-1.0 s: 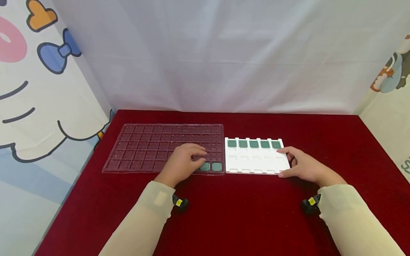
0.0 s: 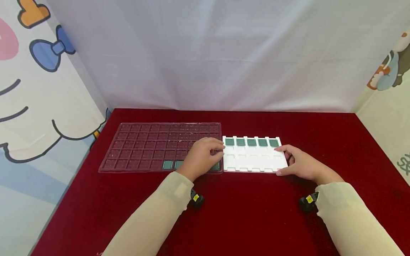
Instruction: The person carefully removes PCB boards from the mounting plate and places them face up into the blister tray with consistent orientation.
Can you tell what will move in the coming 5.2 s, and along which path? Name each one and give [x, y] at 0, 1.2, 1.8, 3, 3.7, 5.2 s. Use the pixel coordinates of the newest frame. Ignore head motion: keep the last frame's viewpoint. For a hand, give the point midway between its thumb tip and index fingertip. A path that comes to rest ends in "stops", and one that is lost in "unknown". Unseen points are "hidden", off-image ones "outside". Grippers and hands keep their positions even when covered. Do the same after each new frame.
small green square PCB: [229, 142] [229, 142] [229, 141] [229, 141] [226, 140] [220, 148]
left hand: [221, 149] [231, 139] [230, 139] [228, 142] [225, 141] [220, 147]

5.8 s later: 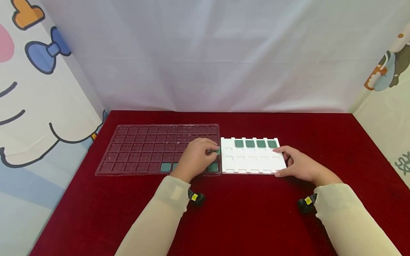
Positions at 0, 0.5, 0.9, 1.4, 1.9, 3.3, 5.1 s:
left hand: [214, 150] [212, 150] [212, 151] [213, 153] [212, 154] [212, 155] [223, 150]

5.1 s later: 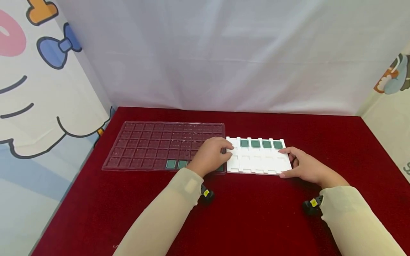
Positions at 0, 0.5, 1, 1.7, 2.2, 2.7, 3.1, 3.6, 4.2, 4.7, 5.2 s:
small green square PCB: [244, 143] [244, 143] [244, 143] [244, 141] [243, 141] [244, 143] [244, 142] [243, 141] [238, 142] [231, 142] [225, 145]
left hand: [228, 150] [237, 146] [242, 144] [243, 141] [242, 142] [242, 143] [242, 142] [241, 142] [236, 143] [230, 142] [225, 145]

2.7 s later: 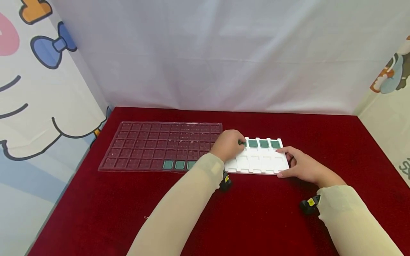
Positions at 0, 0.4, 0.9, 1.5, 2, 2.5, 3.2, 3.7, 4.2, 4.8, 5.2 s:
small green square PCB: [242, 142] [242, 141] [241, 141] [236, 141] [229, 142] [222, 145] [211, 147] [206, 150] [204, 151] [204, 155] [203, 155]
left hand: [239, 142] [240, 142] [239, 141] [234, 142] [228, 142] [222, 145] [211, 147] [206, 149] [203, 150] [205, 154] [204, 154]

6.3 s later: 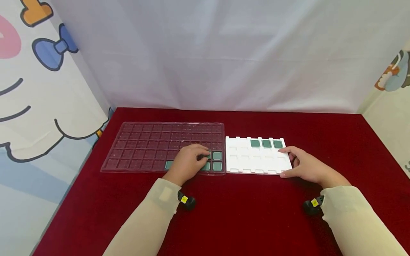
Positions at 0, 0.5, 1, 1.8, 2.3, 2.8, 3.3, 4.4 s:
left hand: [205, 154] [206, 154] [206, 154] [209, 154] [216, 153] [227, 148] [239, 144] [253, 143]

